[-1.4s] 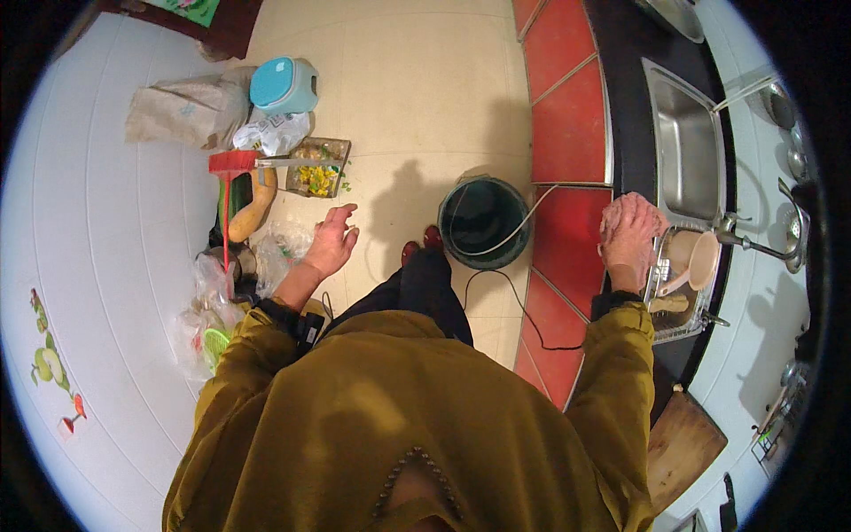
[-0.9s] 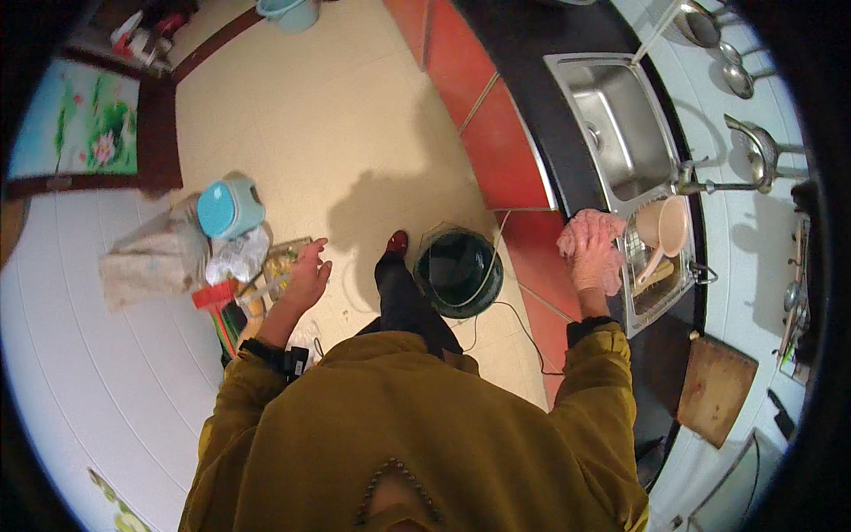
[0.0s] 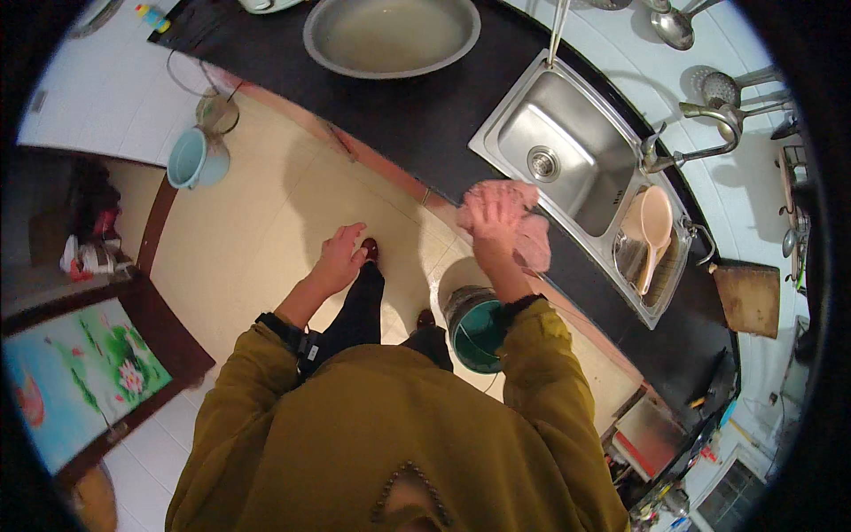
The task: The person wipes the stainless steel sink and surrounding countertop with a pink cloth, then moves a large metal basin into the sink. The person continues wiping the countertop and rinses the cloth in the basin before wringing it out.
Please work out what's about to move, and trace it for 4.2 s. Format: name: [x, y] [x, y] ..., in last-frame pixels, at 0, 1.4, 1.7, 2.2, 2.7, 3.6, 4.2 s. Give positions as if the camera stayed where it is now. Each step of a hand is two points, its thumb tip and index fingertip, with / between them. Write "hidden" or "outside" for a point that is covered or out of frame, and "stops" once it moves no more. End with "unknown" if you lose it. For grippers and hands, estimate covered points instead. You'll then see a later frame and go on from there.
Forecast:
pink cloth: [507, 217] [512, 30] [495, 48] [422, 118] [444, 68] [431, 75] [431, 75]
large metal basin: [392, 27] [392, 27] [392, 27] [392, 27] [392, 27] [402, 33] [538, 89]
left hand: [360, 251]/[361, 225] [379, 187]/[378, 126] [381, 187]/[380, 124] [346, 161]/[359, 124] [309, 65]/[309, 71] [334, 6]/[340, 12] [479, 27]/[484, 37]
right hand: [473, 220]/[470, 194] [492, 68]/[502, 53] [468, 103]/[473, 81] [420, 173]/[423, 150] [451, 116]/[455, 92] [471, 73]/[481, 78] [591, 170]/[596, 178]

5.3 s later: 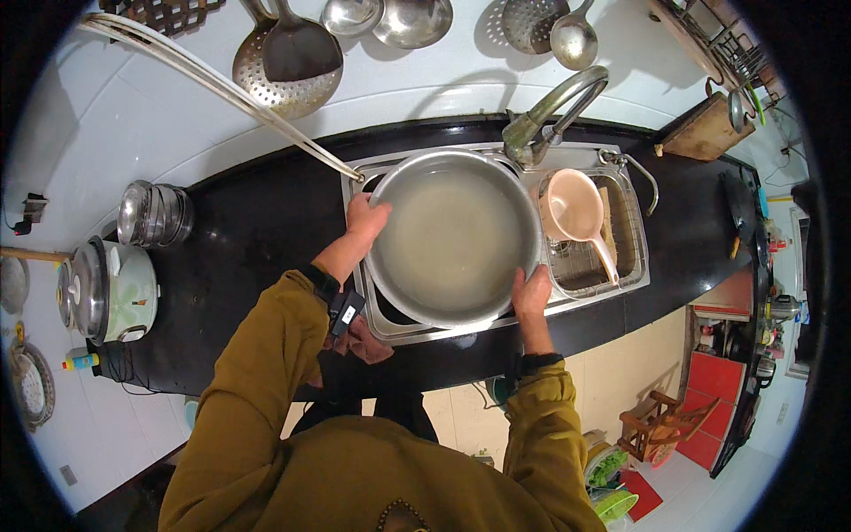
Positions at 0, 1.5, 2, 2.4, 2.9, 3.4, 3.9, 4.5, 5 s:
pink cloth: [360, 342] [340, 264] [318, 296] [281, 313] [313, 244] [351, 284] [325, 312] [354, 188] [271, 270]
left hand: [383, 205]/[379, 200] [215, 365]/[199, 350] [209, 355]/[192, 344] [209, 354]/[192, 344] unknown
right hand: [518, 270]/[533, 271] [307, 224]/[318, 195] [278, 308]/[263, 290] [241, 351]/[233, 330] [263, 270]/[253, 253] [288, 310]/[284, 281] [287, 354]/[276, 329] [299, 190]/[307, 166] [240, 314]/[227, 307]

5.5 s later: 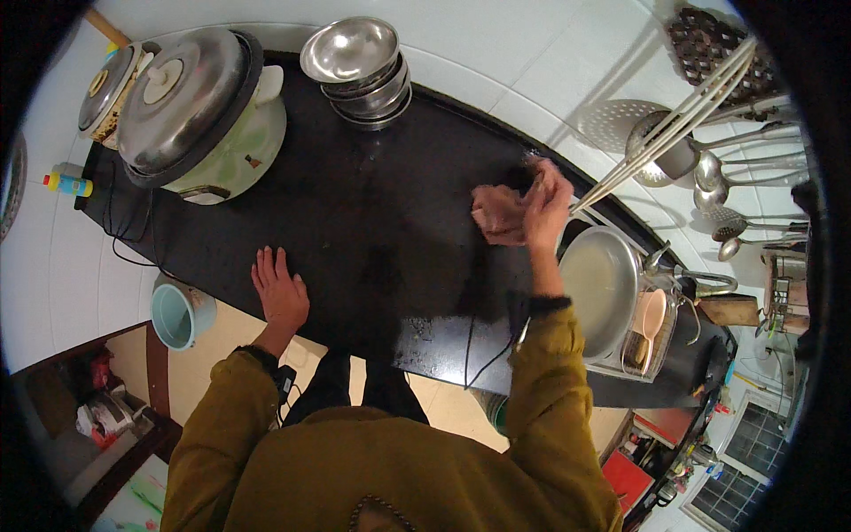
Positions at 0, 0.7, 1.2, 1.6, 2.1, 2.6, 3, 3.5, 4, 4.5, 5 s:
pink cloth: [516, 209] [409, 219] [519, 190] [454, 121] [530, 196] [479, 203] [373, 251] [512, 218] [374, 198] [433, 229] [317, 196]
right hand: [539, 185]/[548, 181] [412, 214]/[408, 194] [538, 151]/[549, 144] [429, 133]/[429, 109] [534, 170]/[543, 153] [460, 198]/[471, 174] [374, 267]/[366, 247] [502, 189]/[527, 174] [365, 213]/[346, 189] [428, 233]/[429, 207] [312, 213]/[294, 194]

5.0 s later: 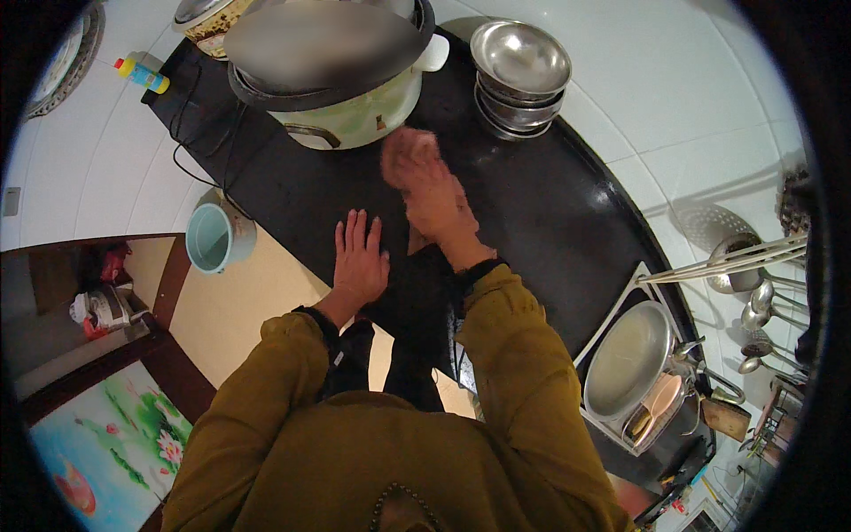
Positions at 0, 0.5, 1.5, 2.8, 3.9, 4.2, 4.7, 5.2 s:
pink cloth: [423, 180] [527, 299] [524, 342] [458, 309] [330, 188] [320, 226] [442, 341] [542, 418]
left hand: [384, 253]/[375, 218] [383, 248]/[375, 216] [354, 268]/[338, 226] [357, 299]/[343, 240] [301, 268]/[315, 271] [311, 271]/[325, 277] [315, 293]/[327, 295] [386, 320]/[389, 320]
right hand: [411, 194]/[401, 169] [538, 314]/[535, 296] [533, 356]/[549, 338] [433, 341]/[455, 313] [320, 197]/[309, 174] [316, 251]/[300, 245] [429, 365]/[415, 359] [528, 427]/[531, 416]

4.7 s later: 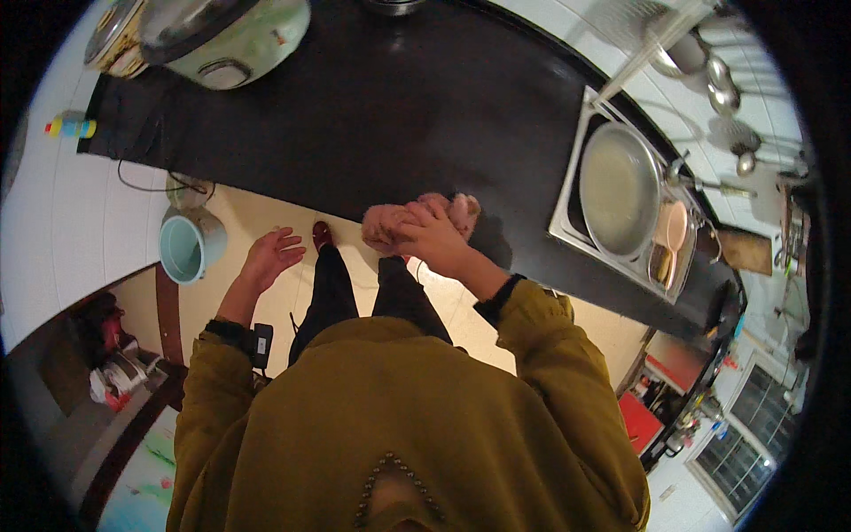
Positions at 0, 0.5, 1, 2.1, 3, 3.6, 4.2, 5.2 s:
pink cloth: [418, 222] [558, 281] [655, 256] [609, 207] [608, 192] [611, 205] [594, 198] [633, 215]
left hand: [278, 226]/[293, 229] [350, 215]/[356, 220] [423, 200]/[426, 203] [606, 176]/[599, 194] [619, 167]/[612, 154] [601, 171]/[608, 191] [603, 170]/[600, 166] [624, 198]/[622, 198]
right hand: [414, 251]/[398, 251] [548, 295]/[546, 282] [659, 254]/[670, 244] [621, 202]/[620, 191] [601, 191]/[604, 184] [621, 216]/[623, 198] [611, 188]/[609, 193] [662, 245]/[667, 229]

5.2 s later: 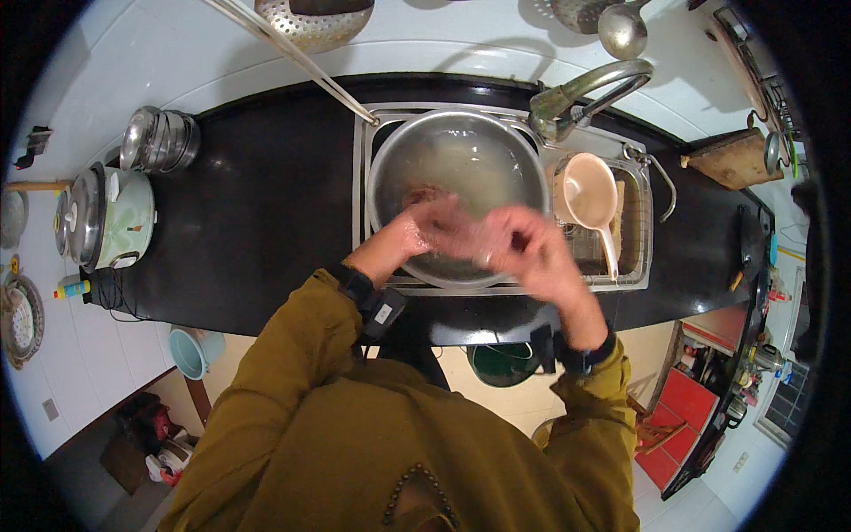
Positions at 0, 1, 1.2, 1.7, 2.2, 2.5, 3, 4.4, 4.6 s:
pink cloth: [455, 229] [453, 205] [452, 204] [471, 211] [467, 202] [449, 234] [465, 229] [479, 226] [487, 237]
left hand: [459, 204]/[472, 200] [461, 202]/[472, 198] [451, 201]/[471, 198] [476, 215]/[483, 226] [470, 232]/[452, 211] [467, 238]/[474, 231] [464, 214]/[491, 234] [473, 222]/[508, 240] [504, 240]/[511, 251]
right hand: [488, 259]/[486, 232] [484, 174]/[452, 168] [491, 192]/[471, 175] [473, 185]/[471, 170] [455, 190]/[462, 181] [452, 207]/[444, 183] [481, 204]/[469, 186] [504, 209]/[478, 184] [487, 203]/[480, 189]

